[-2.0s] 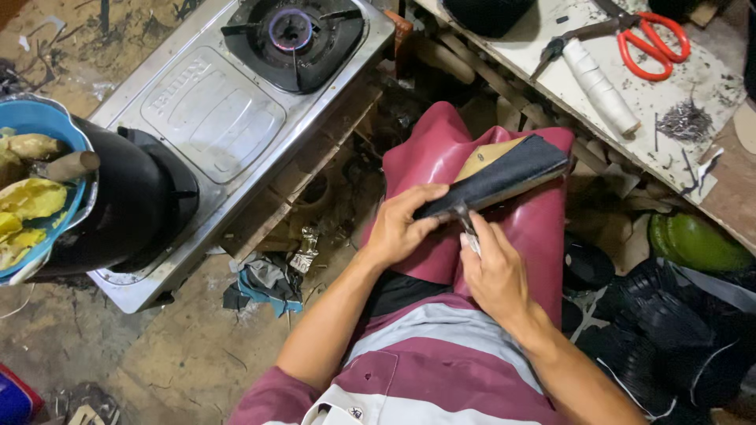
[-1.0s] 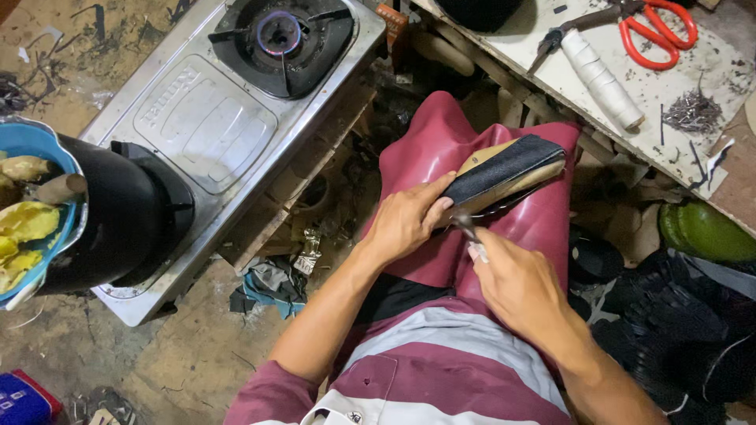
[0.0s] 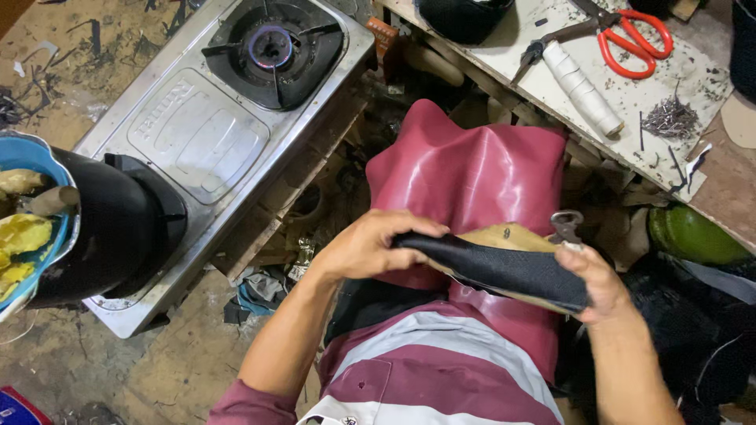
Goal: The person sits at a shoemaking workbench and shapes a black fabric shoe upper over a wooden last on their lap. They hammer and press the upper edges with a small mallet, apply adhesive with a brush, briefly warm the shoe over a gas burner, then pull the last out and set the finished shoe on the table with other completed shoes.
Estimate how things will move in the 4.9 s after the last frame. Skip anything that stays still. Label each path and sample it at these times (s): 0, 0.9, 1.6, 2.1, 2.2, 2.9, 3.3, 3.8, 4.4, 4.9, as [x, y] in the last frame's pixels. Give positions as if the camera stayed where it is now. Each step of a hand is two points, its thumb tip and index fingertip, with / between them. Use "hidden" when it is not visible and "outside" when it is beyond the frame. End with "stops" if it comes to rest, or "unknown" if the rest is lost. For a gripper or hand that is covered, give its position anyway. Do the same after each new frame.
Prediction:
black shoe upper on wooden last: [496, 263] [447, 205] [315, 12] [390, 183] [416, 201] [474, 243] [453, 223] [452, 224] [465, 230] [486, 239]
metal pincers with white-wrapped handles: [569, 236] [539, 267] [348, 7] [468, 175] [480, 210] [534, 267] [513, 230] [647, 64] [643, 154] [526, 228]
left hand: [417, 256]/[437, 220] [358, 179]/[379, 154] [354, 190]/[370, 173] [342, 171]/[344, 123] [385, 177]/[387, 142] [485, 265]/[487, 200] [455, 222]/[450, 173] [456, 216]/[451, 174] [473, 215]/[467, 177] [504, 230]/[500, 179]
right hand: [563, 250]/[535, 248] [499, 250]/[521, 229] [345, 18]/outside [461, 189]/[443, 182] [473, 218]/[459, 210] [520, 278]/[521, 286] [505, 241]/[508, 236] [619, 79]/[619, 66] [636, 173]/[629, 168] [554, 249]/[531, 214]

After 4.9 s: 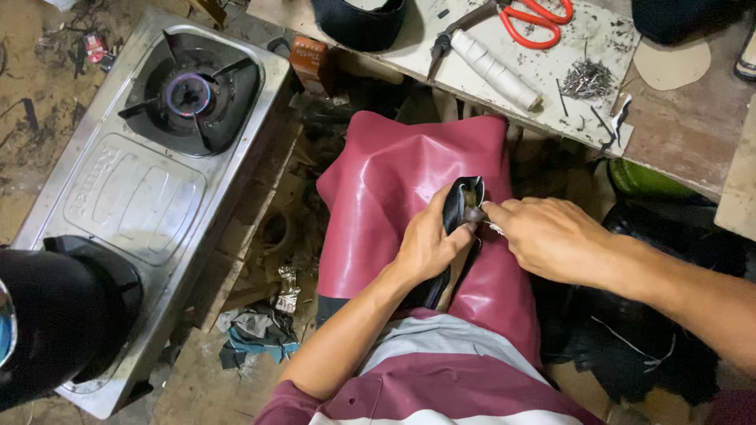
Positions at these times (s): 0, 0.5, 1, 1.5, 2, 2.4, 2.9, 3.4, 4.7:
black shoe upper on wooden last: [455, 242] [451, 241] [464, 240] [460, 241] [461, 244] [468, 246] [473, 249] [476, 249] [459, 260]
metal pincers with white-wrapped handles: [488, 223] [474, 227] [496, 219] [497, 221] [490, 220] [498, 220] [508, 226] [514, 234] [489, 246]
left hand: [469, 230]/[454, 182] [450, 211]/[458, 179] [473, 230]/[464, 185] [464, 212]/[458, 179] [464, 209]/[465, 182] [468, 213]/[472, 185] [478, 223]/[478, 194] [481, 227]/[479, 197] [468, 221]/[475, 201]
right hand: [517, 238]/[490, 209] [504, 247]/[482, 209] [528, 238]/[496, 204] [509, 240]/[485, 202] [519, 237]/[492, 196] [530, 240]/[505, 200] [530, 248]/[507, 215] [525, 254]/[502, 215] [488, 258]/[495, 220]

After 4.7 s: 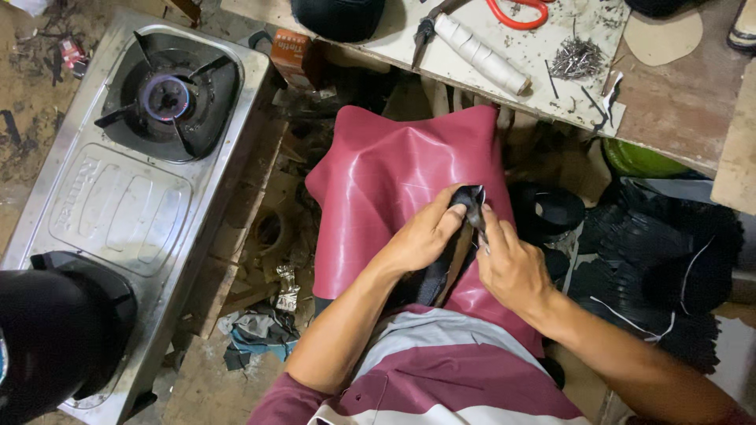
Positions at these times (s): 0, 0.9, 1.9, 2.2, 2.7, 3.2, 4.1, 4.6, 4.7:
black shoe upper on wooden last: [451, 248] [453, 251] [458, 257] [449, 260] [424, 258] [427, 243] [431, 233] stops
metal pincers with white-wrapped handles: [481, 233] [490, 241] [491, 244] [478, 253] [451, 265] [469, 301] stops
hammer with white-wrapped handle: [469, 47] [469, 47] [469, 47] [469, 47] [469, 47] [469, 47] [467, 202] [494, 209] [541, 239]
left hand: [458, 208]/[465, 187] [461, 223]/[467, 195] [462, 230]/[467, 204] [457, 229]/[467, 211] [411, 230]/[424, 210] [418, 195]/[430, 193] [396, 162]/[437, 175] stops
right hand: [481, 245]/[486, 205] [500, 259]/[492, 217] [501, 264]/[494, 230] [486, 272]/[489, 237] [469, 280]/[464, 240] [470, 187]/[483, 160] [466, 227]/[466, 206] [476, 230]/[477, 221] [476, 235]/[474, 224]

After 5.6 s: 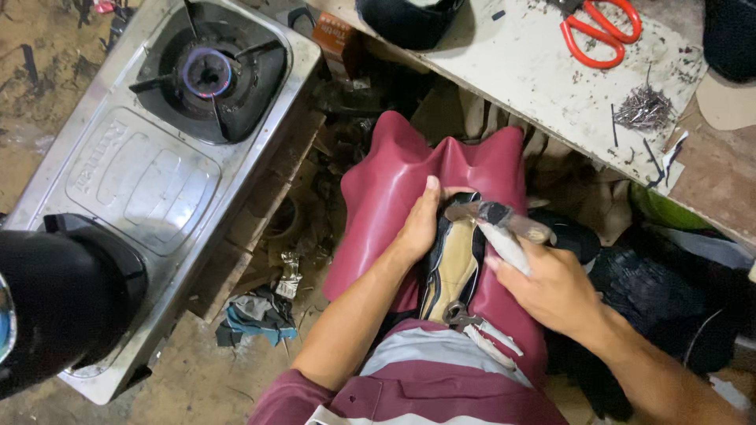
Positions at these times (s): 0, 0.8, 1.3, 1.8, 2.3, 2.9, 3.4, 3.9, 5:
black shoe upper on wooden last: [452, 256] [456, 255] [453, 255] [454, 254] [455, 254] [451, 266] [446, 265] [468, 288] [520, 316]
metal pincers with white-wrapped handles: [482, 333] [482, 333] [482, 333] [482, 333] [482, 333] [482, 333] [471, 335] [540, 352] [571, 344]
hammer with white-wrapped handle: [503, 240] [535, 286] [509, 238] [571, 334] [517, 229] [547, 92] [569, 116] stops
left hand: [432, 177]/[474, 194] [427, 166]/[484, 187] [429, 166]/[481, 186] [423, 161]/[485, 183] [435, 165]/[482, 174] [467, 218]/[455, 204] [452, 246]/[453, 207] [476, 266]/[482, 237] [520, 317]/[525, 280]
right hand: [494, 265]/[497, 239] [502, 281]/[515, 250] [505, 266]/[512, 238] [507, 297]/[508, 281] [513, 256]/[538, 227] [550, 117]/[562, 78] [474, 346]/[472, 322] [568, 337]/[538, 326] [579, 358]/[546, 330]

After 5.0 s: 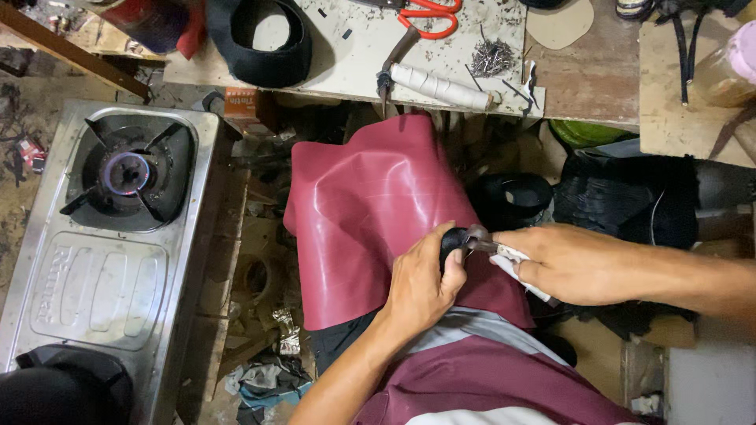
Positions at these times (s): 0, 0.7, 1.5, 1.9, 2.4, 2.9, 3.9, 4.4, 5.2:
black shoe upper on wooden last: [457, 254] [371, 207] [368, 213] [371, 211] [372, 217] [370, 236] [373, 248] [370, 250] [365, 249]
metal pincers with white-wrapped handles: [506, 257] [413, 203] [426, 225] [409, 215] [407, 230] [397, 258] [397, 294] stops
left hand: [457, 254]/[449, 222] [347, 204]/[360, 165] [370, 219]/[356, 183] [368, 226]/[363, 185] [368, 227]/[357, 191] [362, 252]/[355, 212] [357, 280]/[350, 242] [356, 289]/[350, 253] [354, 285]/[345, 258]
right hand: [519, 267]/[487, 258] [440, 214]/[407, 172] [441, 245]/[423, 231] [433, 219]/[401, 186] [441, 243]/[408, 201] [433, 274]/[397, 227] [408, 305]/[388, 262] [401, 316]/[386, 271] [405, 314]/[390, 282]

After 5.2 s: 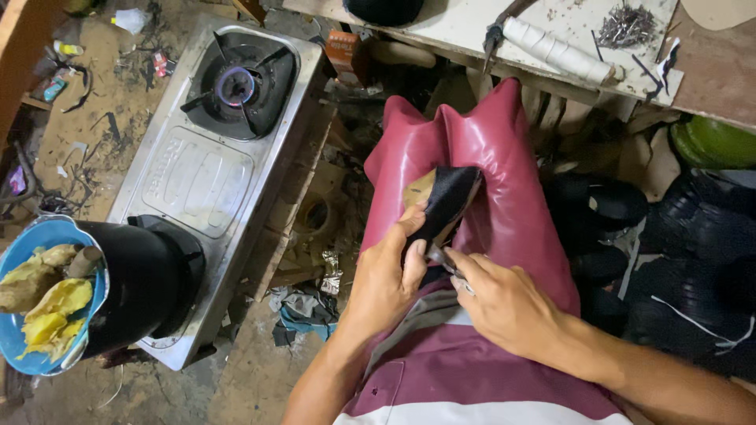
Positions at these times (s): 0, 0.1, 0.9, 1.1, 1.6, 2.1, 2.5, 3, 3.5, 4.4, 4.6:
black shoe upper on wooden last: [439, 213] [436, 209] [458, 219] [465, 216] [459, 218] [460, 216] [462, 211] [463, 209] [466, 210] [466, 212] [462, 226]
metal pincers with white-wrapped handles: [452, 269] [465, 267] [491, 288] stops
hammer with white-wrapped handle: [541, 46] [541, 46] [541, 46] [539, 46] [626, 167] [519, 214] [514, 190] [560, 166] [641, 122] [507, 171] [612, 166]
left hand: [419, 245]/[417, 217] [410, 236]/[410, 208] [455, 160]/[444, 159] [473, 146]/[480, 151] [469, 155]/[475, 161] [473, 150]/[479, 157] [444, 119]/[481, 146] [444, 118]/[483, 149] [441, 121]/[484, 151] [438, 122]/[488, 145] [458, 185]/[480, 179]
right hand: [461, 289]/[453, 254] [468, 287]/[462, 257] [531, 156]/[535, 134] [547, 75]/[554, 45] [607, 192]/[636, 155] [502, 235]/[511, 231] [510, 209]/[516, 192] [542, 194]/[540, 170] [603, 165]/[604, 117] [515, 200]/[524, 172] [590, 208]/[585, 184]

